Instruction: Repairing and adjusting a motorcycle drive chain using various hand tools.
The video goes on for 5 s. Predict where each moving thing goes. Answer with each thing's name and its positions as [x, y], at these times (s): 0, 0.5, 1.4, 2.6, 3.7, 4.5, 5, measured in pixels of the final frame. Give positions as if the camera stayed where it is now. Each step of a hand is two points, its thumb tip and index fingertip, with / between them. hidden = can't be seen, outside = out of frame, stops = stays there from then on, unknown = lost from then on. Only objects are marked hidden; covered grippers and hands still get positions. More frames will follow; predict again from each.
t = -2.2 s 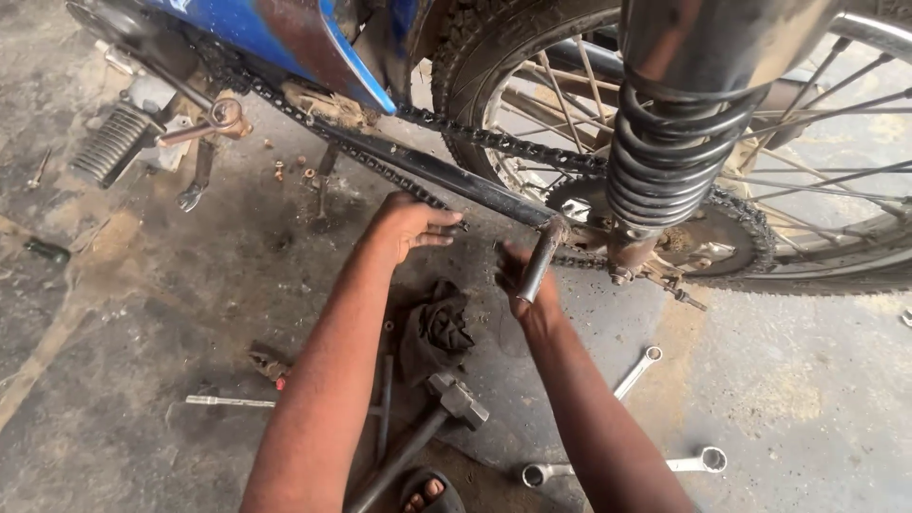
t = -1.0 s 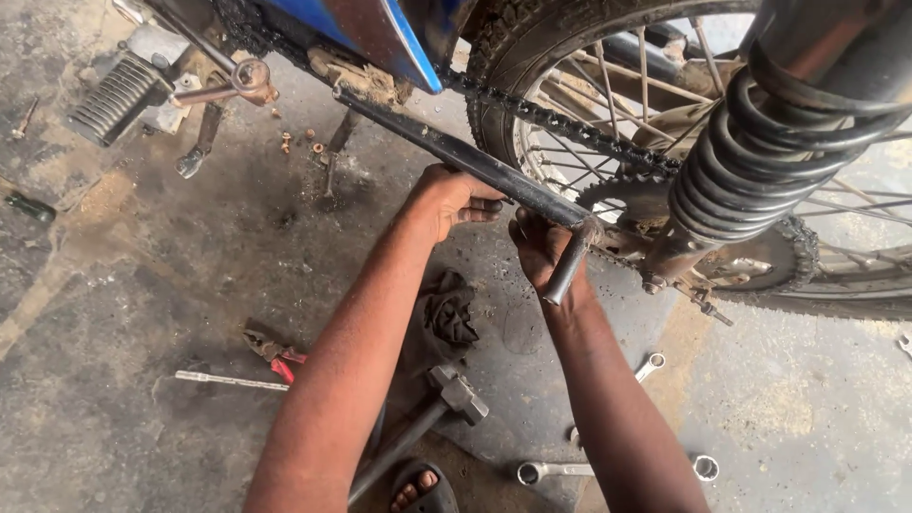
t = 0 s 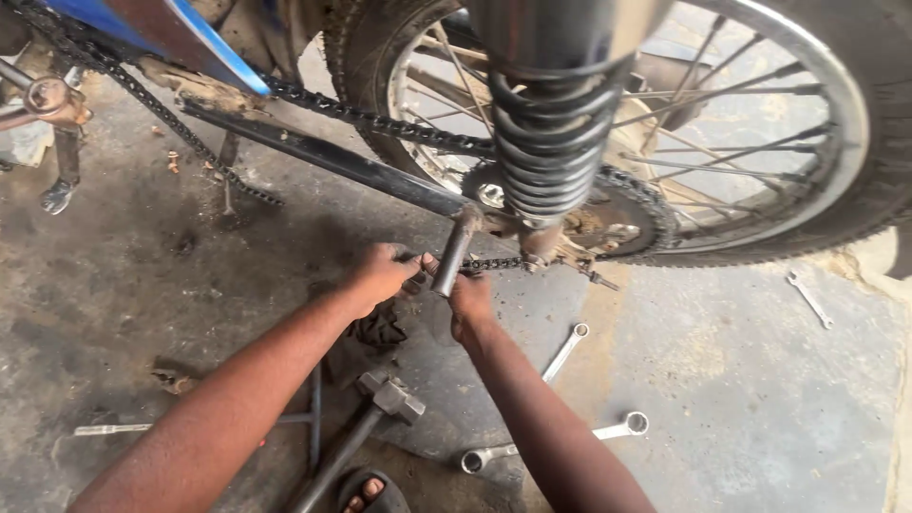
black motorcycle drive chain: [487, 265] [506, 265] [461, 222] [487, 225] [506, 241] [312, 172] [431, 204]
spoked motorcycle rear wheel: [606, 128] [606, 128] [612, 141] [684, 115] stops
left hand: [423, 259]/[417, 260] [468, 258]/[454, 260] [441, 232]/[452, 228] [487, 225]/[479, 228] [337, 192]/[338, 206] [348, 174]/[341, 186] [430, 187]/[431, 189]
right hand: [431, 260]/[437, 261] [525, 383]/[519, 352] [729, 207]/[726, 195] [493, 243]/[488, 258] [465, 219]/[465, 226] [452, 211]/[454, 219] [476, 199]/[471, 199]

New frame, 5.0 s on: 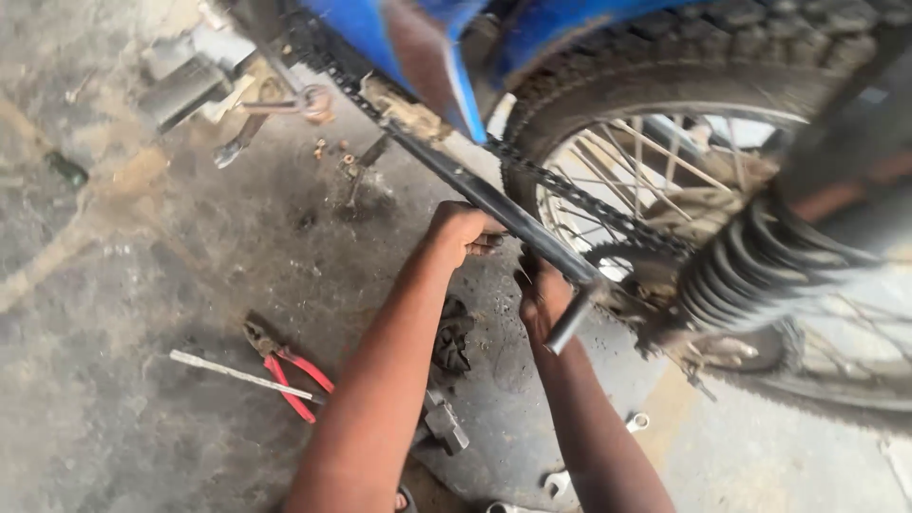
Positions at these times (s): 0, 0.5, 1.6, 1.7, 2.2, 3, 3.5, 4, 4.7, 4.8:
black motorcycle drive chain: [504, 238] [548, 242] [560, 243] [560, 247] [572, 238] stops
dark greasy rag: [452, 339] [452, 339] [452, 339] [452, 339] [478, 345] [490, 288] [509, 314] [543, 335] [547, 344] [546, 342]
left hand: [506, 222]/[505, 224] [550, 229]/[544, 225] [549, 227]/[542, 225] [550, 229]/[543, 227] [495, 330]/[485, 284] [482, 249]/[475, 245] [521, 319]/[532, 299] [538, 298]/[531, 280] [563, 270]/[555, 261] [560, 237]/[566, 223]
right hand: [543, 246]/[536, 245] [573, 233]/[563, 231] [570, 247]/[570, 244] [569, 248]/[570, 245] [511, 324]/[517, 298] [531, 342]/[524, 328] [563, 324]/[557, 310] [606, 311]/[583, 317] [561, 346]/[543, 333] [562, 333]/[542, 330]

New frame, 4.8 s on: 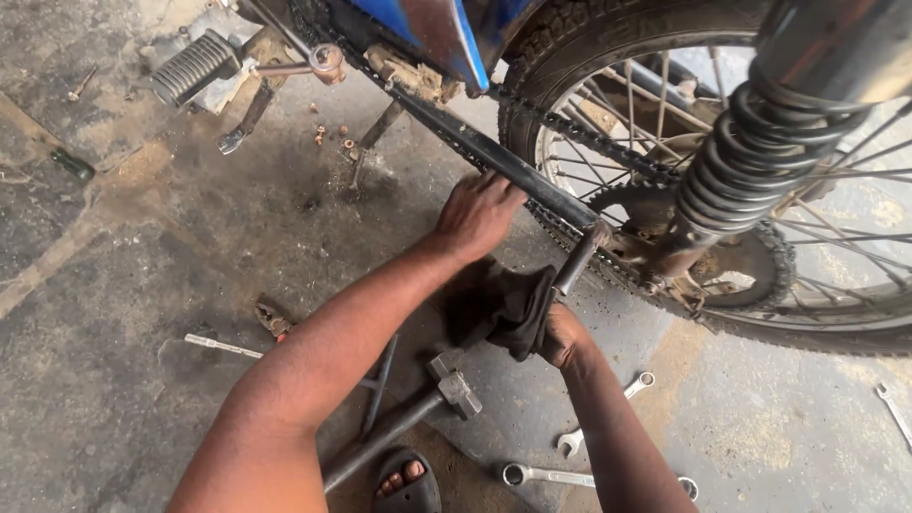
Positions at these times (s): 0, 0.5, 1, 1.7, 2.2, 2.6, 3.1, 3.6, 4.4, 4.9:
black motorcycle drive chain: [524, 201] [542, 209] [555, 223] [531, 213] [517, 201] [542, 219] [535, 216] [529, 209] [516, 201] [512, 203]
dark greasy rag: [513, 309] [497, 294] [513, 237] [496, 244] [489, 277] [501, 248] [491, 241] [494, 243] [475, 251] [474, 248]
left hand: [514, 203]/[518, 189] [541, 182]/[542, 168] [551, 167]/[540, 155] [544, 169]/[543, 169] [538, 160]/[537, 157] [536, 167]/[534, 163] [523, 184]/[538, 167] [521, 179]/[534, 175] stops
right hand: [525, 295]/[507, 296] [520, 272]/[491, 274] [541, 228]/[534, 222] [542, 228]/[538, 218] [518, 260]/[505, 259] [542, 236]/[536, 229] [528, 223]/[521, 217] [530, 216]/[521, 217] [519, 214]/[531, 229] [534, 243]/[533, 237]

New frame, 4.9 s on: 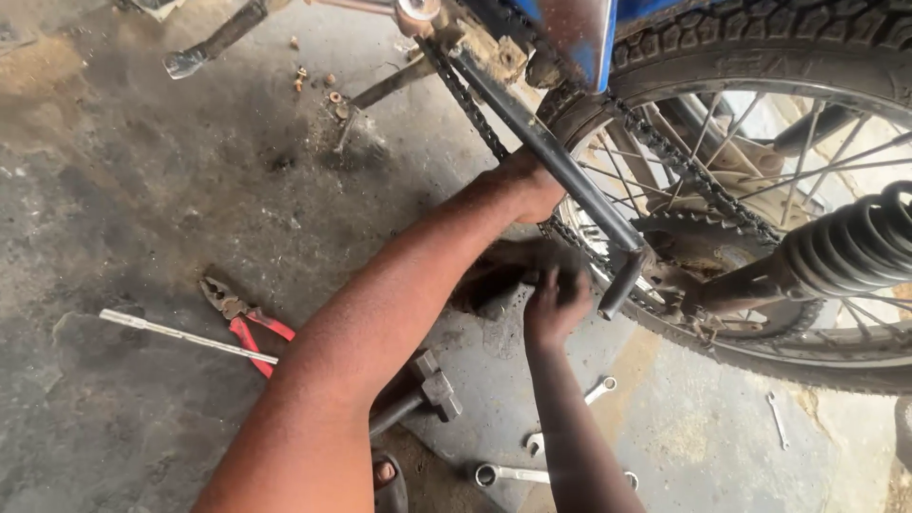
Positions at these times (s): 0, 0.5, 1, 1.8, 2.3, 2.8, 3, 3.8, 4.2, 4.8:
dark greasy rag: [510, 271] [501, 273] [496, 274] [512, 264] [506, 272] [520, 282] [516, 305] [510, 331] [492, 329] [482, 326]
left hand: [542, 190]/[552, 182] [547, 197]/[560, 182] [551, 194]/[558, 190] [540, 203]/[547, 196] [535, 208]/[543, 198] [540, 203]/[550, 205] [486, 233]/[501, 212] [379, 260]/[382, 242] [403, 263]/[400, 250] [464, 324]/[456, 303]
right hand: [552, 262]/[552, 256] [565, 229]/[541, 229] [552, 233]/[545, 232] [548, 257]/[548, 257] [561, 244]/[560, 241] [560, 265]/[543, 246] [579, 303]/[532, 272] [533, 331]/[499, 305] [525, 321]/[488, 306] [487, 325]/[470, 303]

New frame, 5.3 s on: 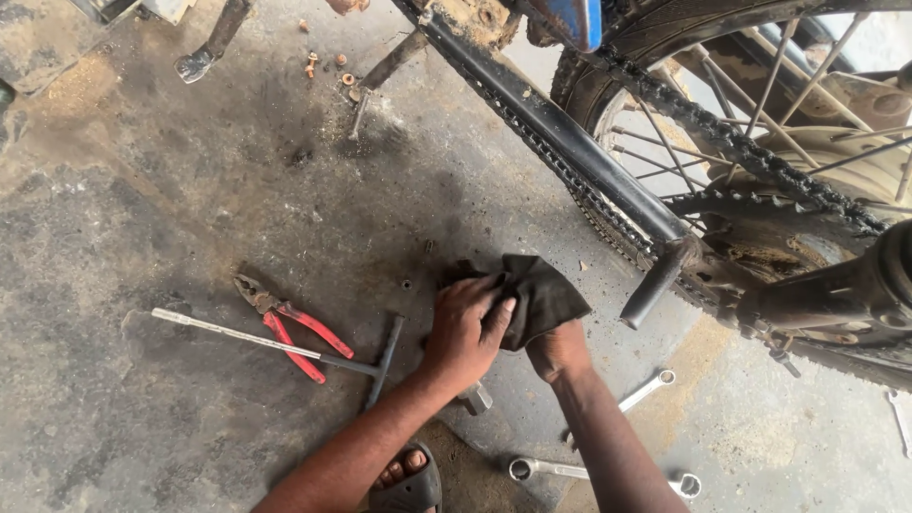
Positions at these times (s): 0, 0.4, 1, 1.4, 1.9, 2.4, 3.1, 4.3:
dark greasy rag: [534, 298] [538, 301] [529, 300] [520, 306] [520, 303] [523, 311] [519, 312] [508, 331]
small chain link plate: hidden hidden hidden [492, 263] hidden hidden [504, 283] [470, 260]
left hand: [512, 304]/[506, 287] [516, 309]/[503, 292] [505, 286]/[506, 271] [484, 272]/[485, 264] [491, 293]/[496, 276] [509, 300]/[498, 277] [503, 293]/[504, 271] [471, 268]/[471, 265]
right hand: [531, 290]/[521, 273] [524, 299]/[517, 262] [516, 306]/[513, 267] [537, 295]/[505, 283] [505, 308]/[505, 273] [518, 298]/[512, 273] [515, 305]/[515, 268] [517, 340]/[512, 307]

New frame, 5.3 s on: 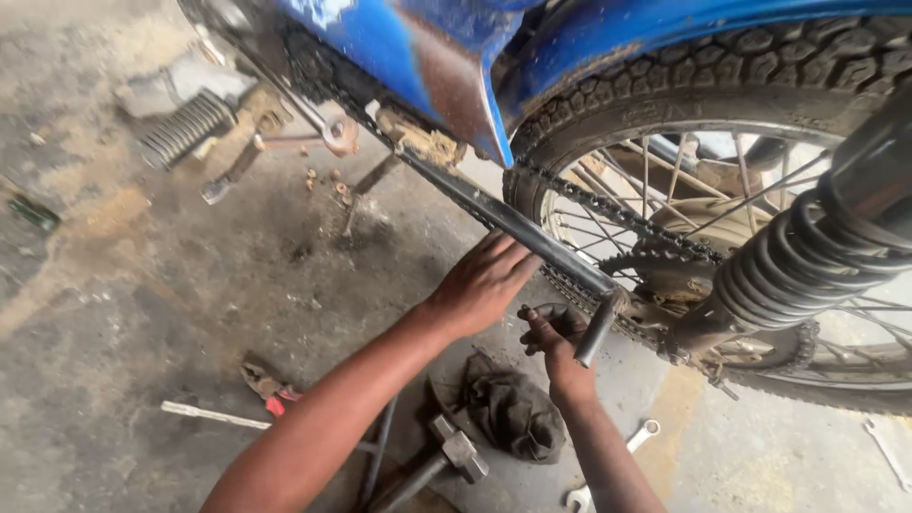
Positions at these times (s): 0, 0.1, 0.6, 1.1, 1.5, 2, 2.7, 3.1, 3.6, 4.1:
black motorcycle drive chain: [542, 268] [548, 270] [548, 289] [560, 289] [550, 282] [540, 287] [539, 278] stops
left hand: [514, 271]/[530, 253] [525, 262]/[537, 252] [519, 276]/[529, 266] [517, 263]/[535, 250] [528, 284]/[535, 246] [527, 288]/[537, 241] [529, 283]/[538, 242] [526, 278]/[533, 239] [526, 275]/[540, 248] [521, 267]/[539, 248]
right hand: [530, 315]/[530, 314] [532, 314]/[532, 307] [533, 309]/[532, 308] [547, 321]/[549, 308] [559, 312]/[556, 312] [543, 295]/[547, 291] [542, 290]/[551, 271] stops

